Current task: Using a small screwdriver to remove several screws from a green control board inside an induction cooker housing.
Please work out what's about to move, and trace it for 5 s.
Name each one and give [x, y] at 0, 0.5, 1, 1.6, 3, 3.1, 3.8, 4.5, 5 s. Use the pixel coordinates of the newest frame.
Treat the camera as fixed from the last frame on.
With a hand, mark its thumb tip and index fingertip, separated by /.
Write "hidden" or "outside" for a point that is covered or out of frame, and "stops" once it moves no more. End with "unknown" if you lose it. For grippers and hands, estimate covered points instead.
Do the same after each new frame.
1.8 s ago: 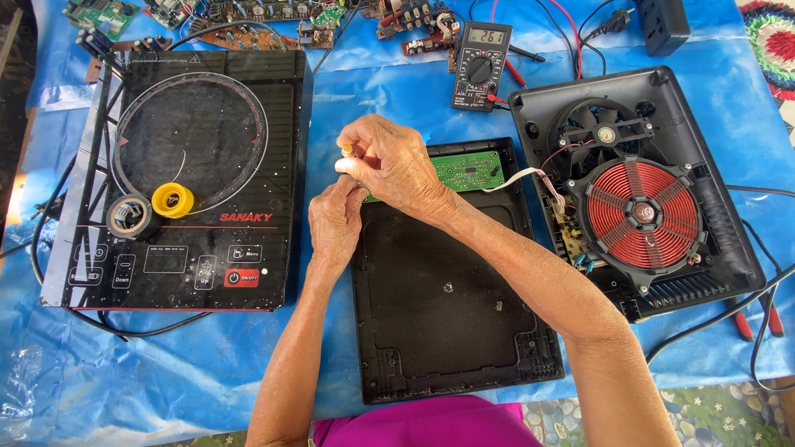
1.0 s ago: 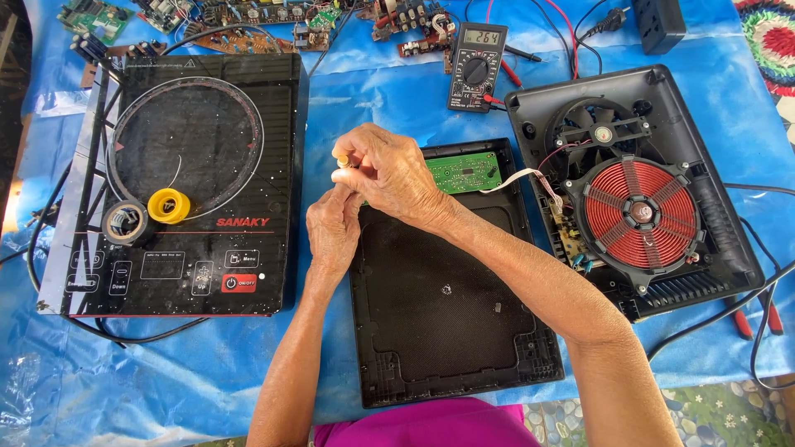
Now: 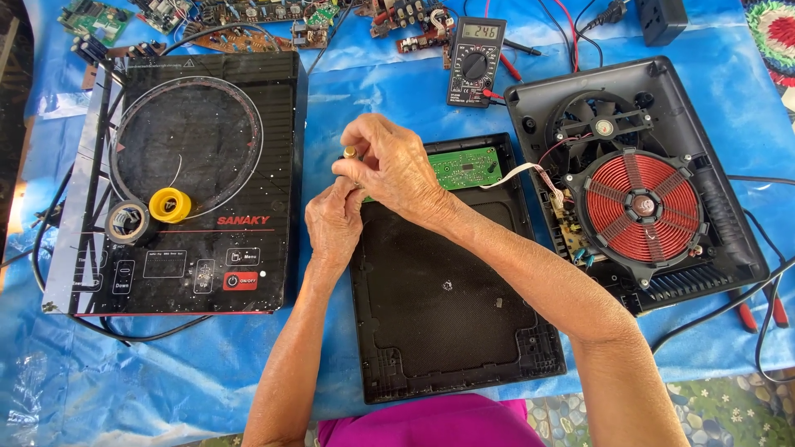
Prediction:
small clear screwdriver with brass cap: [352, 159] [349, 163] [352, 159] [348, 158] [339, 171] [343, 170] [341, 170] [359, 157] [355, 159]
left hand: [363, 188]/[359, 184] [367, 188]/[358, 194] [366, 190]/[361, 190] [371, 190]/[358, 190] [364, 188]/[350, 204] [365, 186]/[349, 206] [360, 186]/[350, 206] [366, 185]/[358, 188] [357, 193]/[355, 199]
right hand: [333, 160]/[342, 140] [338, 162]/[345, 155] [337, 158]/[354, 155] [337, 164]/[350, 138] [325, 173]/[338, 168] [329, 171]/[344, 162] [328, 173]/[342, 168] [344, 157]/[342, 144] [345, 162]/[337, 149]

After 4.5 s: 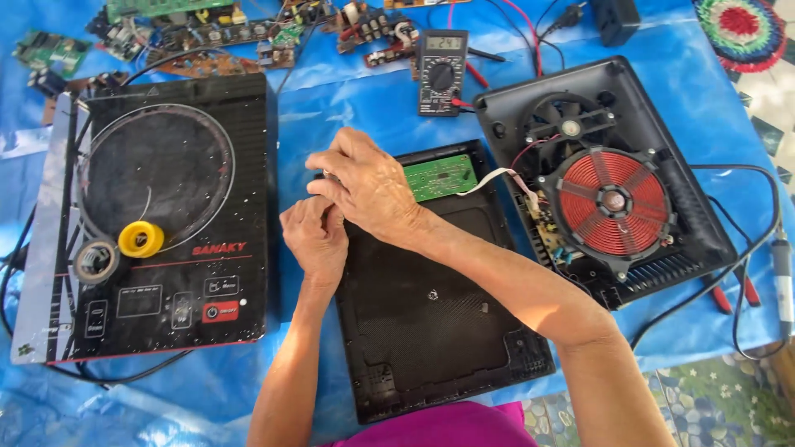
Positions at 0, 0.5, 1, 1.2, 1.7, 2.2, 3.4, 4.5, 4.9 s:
small clear screwdriver with brass cap: [328, 178] [324, 179] [320, 181] [320, 180] [317, 183] [314, 183] [314, 186] [328, 183] [336, 181]
left hand: [341, 202]/[332, 206] [332, 211]/[330, 218] [337, 204]/[325, 210] [340, 204]/[329, 210] [331, 210]/[331, 214] [329, 208]/[332, 188] [327, 210]/[330, 194] [339, 208]/[331, 217] [347, 204]/[332, 218]
right hand: [313, 179]/[310, 165] [315, 183]/[305, 171] [307, 184]/[305, 176] [310, 180]/[302, 171] [303, 185]/[301, 177] [302, 187]/[302, 179] [302, 189]/[300, 182] [307, 189]/[324, 173] [316, 179]/[329, 156]

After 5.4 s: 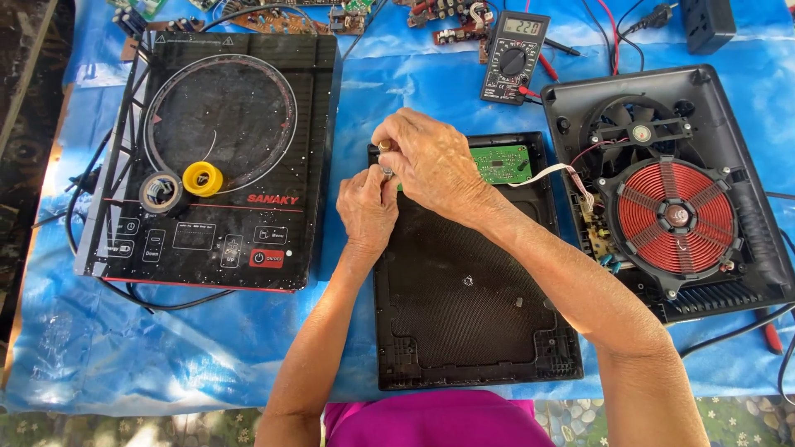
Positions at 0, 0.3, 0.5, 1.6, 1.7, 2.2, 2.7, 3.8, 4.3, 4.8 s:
left hand: [397, 178]/[382, 188] [401, 178]/[385, 185] [397, 182]/[385, 184] [399, 180]/[386, 182] [397, 180]/[387, 181] [398, 182]/[385, 188] [396, 183]/[384, 187] [381, 193]/[385, 189] stops
right hand: [376, 154]/[384, 148] [372, 150]/[390, 137] [378, 152]/[385, 145] [381, 146]/[385, 122] [380, 145]/[380, 123] [384, 149]/[386, 140] [370, 154]/[389, 141] [376, 148]/[390, 152] stops

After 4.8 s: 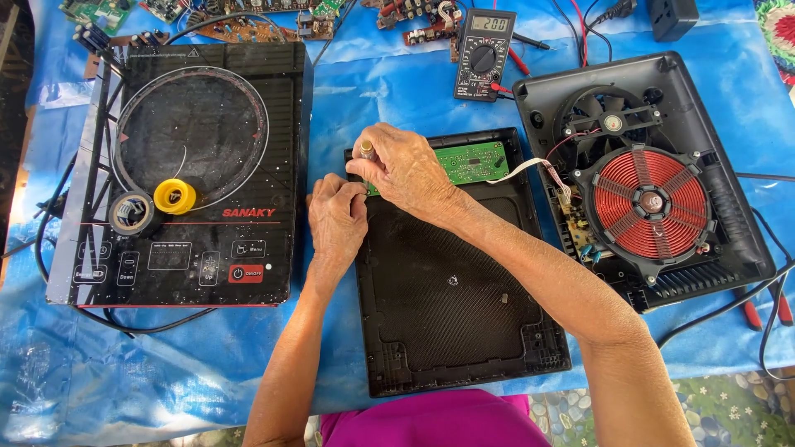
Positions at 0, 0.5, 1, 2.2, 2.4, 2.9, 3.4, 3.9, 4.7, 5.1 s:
small clear screwdriver with brass cap: [368, 151] [363, 155] hidden hidden hidden [364, 166] [348, 198] [367, 192] [391, 184] [401, 184]
left hand: [360, 199]/[362, 196] [364, 196]/[362, 197] [364, 195]/[360, 201] [362, 199]/[357, 208] [364, 198]/[357, 202] [237, 312]/[182, 311] [196, 312]/[168, 310] [170, 308]/[175, 297] [114, 310]/[136, 301] [79, 307]/[122, 296]
right hand: [349, 159]/[363, 161] [351, 158]/[365, 155] [358, 165]/[365, 156] [367, 175]/[361, 170] [366, 180]/[364, 171] [376, 151]/[367, 153] [340, 172]/[337, 175] [366, 166]/[364, 172] [378, 145]/[382, 152] [389, 146]/[393, 155]

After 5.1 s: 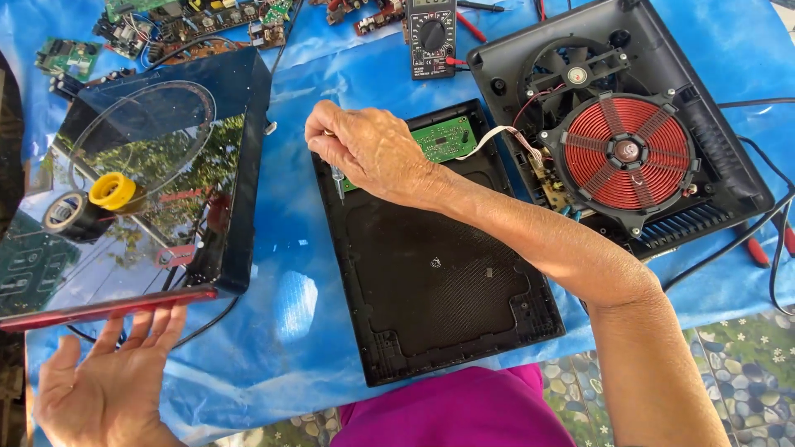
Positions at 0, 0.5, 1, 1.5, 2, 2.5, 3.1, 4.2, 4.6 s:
small clear screwdriver with brass cap: [337, 173] [336, 167] [322, 166] [315, 180] [318, 178] hidden hidden [297, 165] [299, 170]
left hand: [67, 334]/[117, 320] [137, 332]/[154, 315] [175, 331]/[177, 312] [236, 303]/[219, 274] [329, 197]/[329, 191] [328, 190]/[336, 191] [327, 189]/[335, 190] [326, 187]/[327, 182] [328, 186]/[329, 186]
right hand: [316, 136]/[322, 145] [325, 135]/[330, 145] [308, 142]/[314, 149] [294, 153]/[301, 156] [299, 152]/[320, 160] [290, 164]/[310, 159] [293, 175]/[301, 169] [288, 170]/[298, 157] [289, 167]/[305, 158]

